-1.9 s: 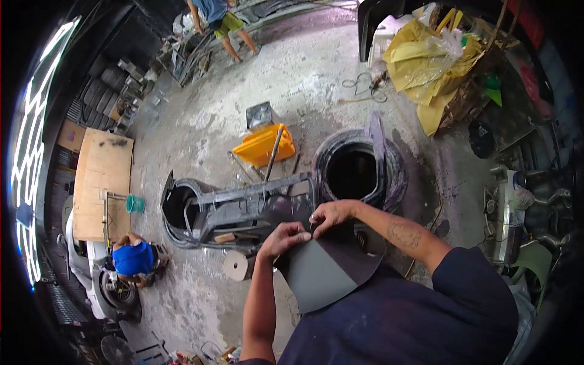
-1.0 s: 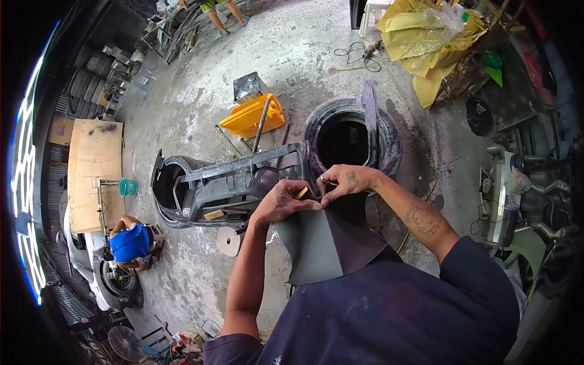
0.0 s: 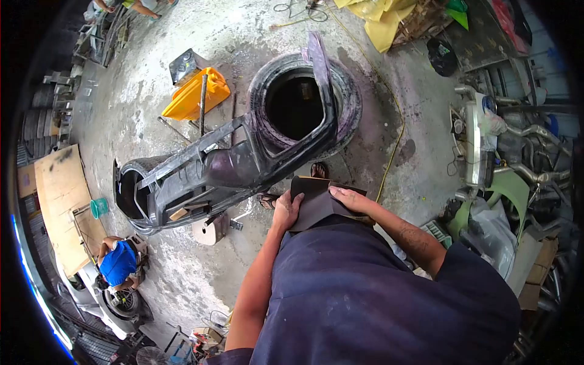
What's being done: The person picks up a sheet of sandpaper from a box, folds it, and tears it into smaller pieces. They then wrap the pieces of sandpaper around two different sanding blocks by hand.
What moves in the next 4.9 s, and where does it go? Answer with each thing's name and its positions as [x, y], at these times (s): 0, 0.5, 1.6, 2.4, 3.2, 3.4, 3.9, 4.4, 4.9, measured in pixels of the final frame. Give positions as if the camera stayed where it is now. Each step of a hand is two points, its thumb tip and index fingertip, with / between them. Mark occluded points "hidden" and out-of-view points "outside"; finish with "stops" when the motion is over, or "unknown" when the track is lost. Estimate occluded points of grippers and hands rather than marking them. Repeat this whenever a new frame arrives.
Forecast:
dark sandpaper sheet with yellow backing: [321, 203] [322, 208] [318, 211] [318, 204] [291, 180] [256, 182] [170, 240] [276, 185] [276, 191]
dark sandpaper strip with yellow backing: hidden hidden hidden hidden hidden [318, 158] [405, 104] hidden hidden
left hand: [302, 193]/[299, 191] [303, 197]/[301, 196] [300, 198]/[295, 198] [293, 194]/[286, 193] [254, 173]/[250, 165] [229, 178]/[225, 171] [156, 244]/[156, 242] [241, 177]/[242, 174] [258, 185]/[256, 172]
right hand: [331, 190]/[329, 188] [332, 197]/[330, 194] [336, 200]/[332, 202] [336, 205]/[328, 198] [336, 152]/[329, 156] [330, 126]/[329, 121] [423, 78]/[415, 80] [282, 158]/[285, 140] [275, 164]/[271, 152]

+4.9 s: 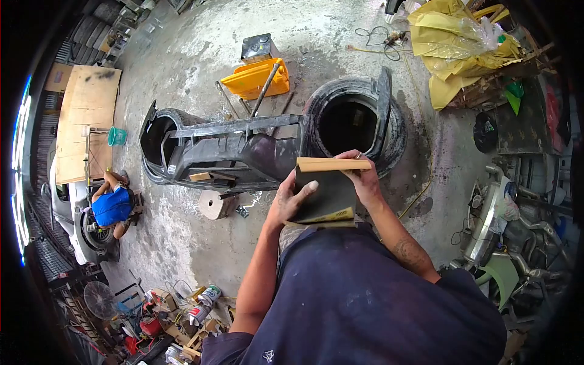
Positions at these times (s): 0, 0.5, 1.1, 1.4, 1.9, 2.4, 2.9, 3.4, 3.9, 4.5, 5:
dark sandpaper sheet with yellow backing: [328, 192] [325, 188] [320, 191] [321, 197] [322, 204] [342, 199] [320, 172] [321, 187] [356, 238] [444, 269] [481, 266]
left hand: [315, 180]/[315, 169] [310, 188]/[307, 159] [298, 172]/[296, 160] [297, 173]/[295, 165] [305, 181]/[304, 175] [324, 176]/[324, 173] [297, 163]/[295, 160] [297, 163]/[292, 167] [331, 209]/[327, 211] [449, 260]/[449, 258] [482, 254]/[481, 256]
right hand: [336, 169]/[337, 158] [326, 170]/[327, 164] [313, 189]/[318, 159] [319, 184]/[322, 151] [336, 165]/[326, 168] [349, 172]/[345, 168] [343, 172]/[344, 143] [342, 199]/[349, 206] [389, 254]/[393, 244] [460, 264]/[462, 255] [499, 262]/[498, 250]

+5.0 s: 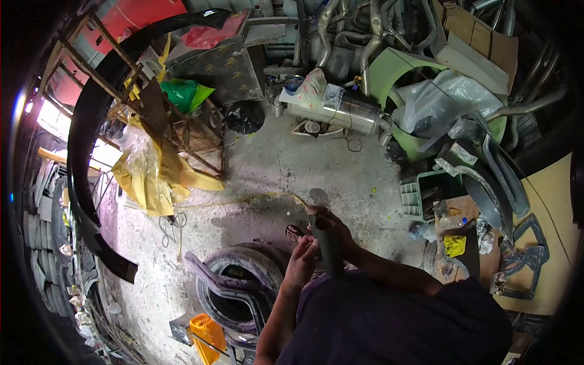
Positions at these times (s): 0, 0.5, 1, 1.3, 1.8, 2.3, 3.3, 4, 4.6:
dark sandpaper sheet with yellow backing: [327, 245] [278, 166] [271, 114] [269, 101] [259, 100] [262, 95] [256, 81] [257, 94] [259, 95]
left hand: [313, 239]/[317, 240] [263, 163]/[263, 165] [256, 110]/[256, 111] [253, 95]/[254, 94] [247, 96]/[247, 97] [252, 90]/[253, 91] [243, 78]/[243, 80] [242, 98]/[246, 105] [245, 98]/[249, 108]
right hand: [321, 216]/[310, 208] [302, 119]/[286, 126] [280, 94]/[274, 101] [273, 93]/[270, 94] [266, 90]/[265, 93] [263, 86]/[262, 86] [266, 72]/[264, 75] [260, 80]/[256, 78] [260, 82]/[256, 82]

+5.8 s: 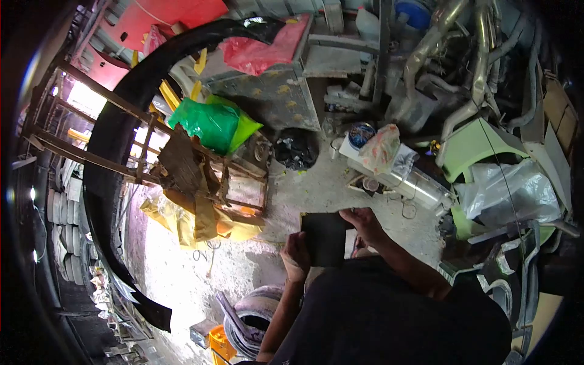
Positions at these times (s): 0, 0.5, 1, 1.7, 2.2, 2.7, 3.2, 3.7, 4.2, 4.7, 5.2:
dark sandpaper sheet with yellow backing: [325, 239] [324, 234] [327, 232] [320, 226] [325, 230] [327, 245] [315, 241] [302, 250] [272, 242] [260, 237] [256, 233]
left hand: [301, 233]/[301, 234] [304, 229]/[304, 228] [306, 229]/[305, 229] [298, 223]/[298, 225] [300, 224]/[303, 226] [313, 236]/[318, 240] [298, 233]/[304, 240] [287, 239]/[293, 241] [260, 231]/[262, 223] [246, 230]/[241, 213] [248, 233]/[236, 207]
right hand: [343, 210]/[338, 215] [336, 222]/[343, 232] [337, 227]/[340, 234] [334, 242]/[333, 247] [348, 214]/[340, 213] [338, 220]/[328, 214] [333, 221]/[327, 216] [315, 230]/[309, 221] [283, 226]/[287, 217] [273, 231]/[270, 216] [274, 232]/[266, 219]

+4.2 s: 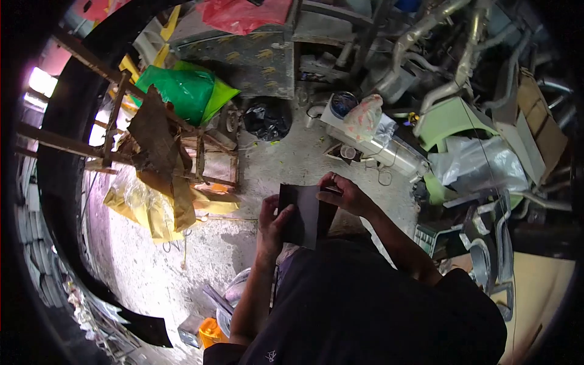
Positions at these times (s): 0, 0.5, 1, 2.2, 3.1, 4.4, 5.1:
dark sandpaper sheet with yellow backing: [304, 215] [300, 210] [302, 205] [287, 226] [288, 231] [289, 230] [283, 233]
left hand: [289, 204]/[284, 195] [280, 205]/[265, 185] [288, 208]/[272, 175] [262, 217]/[256, 199] [266, 207]/[271, 197] [272, 203]/[276, 199] [270, 209]/[271, 204]
right hand: [320, 194]/[317, 184] [319, 200]/[310, 183] [323, 201]/[312, 186] [288, 204]/[277, 189] [297, 199]/[294, 191] [301, 201]/[299, 191] [284, 206]/[284, 199]

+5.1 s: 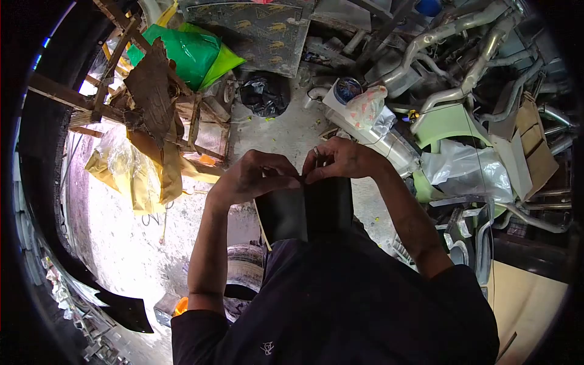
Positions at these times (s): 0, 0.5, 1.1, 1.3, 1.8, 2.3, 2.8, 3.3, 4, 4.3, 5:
dark sandpaper sheet with yellow backing: [304, 210] [305, 212] [310, 214] [310, 214] [307, 217] [308, 215] [308, 214] [306, 192] [209, 175] [231, 181] [383, 133]
small sandpaper piece with yellow backing: hidden hidden hidden hidden hidden hidden hidden hidden [429, 160] [411, 180] hidden
left hand: [293, 182]/[294, 177] [295, 182]/[298, 176] [299, 185]/[301, 182] [299, 184]/[302, 182] [302, 186]/[302, 179] [303, 194]/[301, 189] [299, 198]/[299, 186] [278, 175]/[280, 174] [213, 168]/[214, 164] [224, 165]/[221, 169] [386, 129]/[378, 138]
right hand: [309, 180]/[306, 173] [308, 180]/[307, 175] [313, 186]/[312, 182] [314, 187]/[312, 182] [311, 194]/[310, 182] [314, 197]/[313, 187] [318, 200]/[315, 188] [327, 176]/[327, 154] [423, 158]/[422, 154] [410, 182]/[418, 170] [381, 136]/[389, 135]

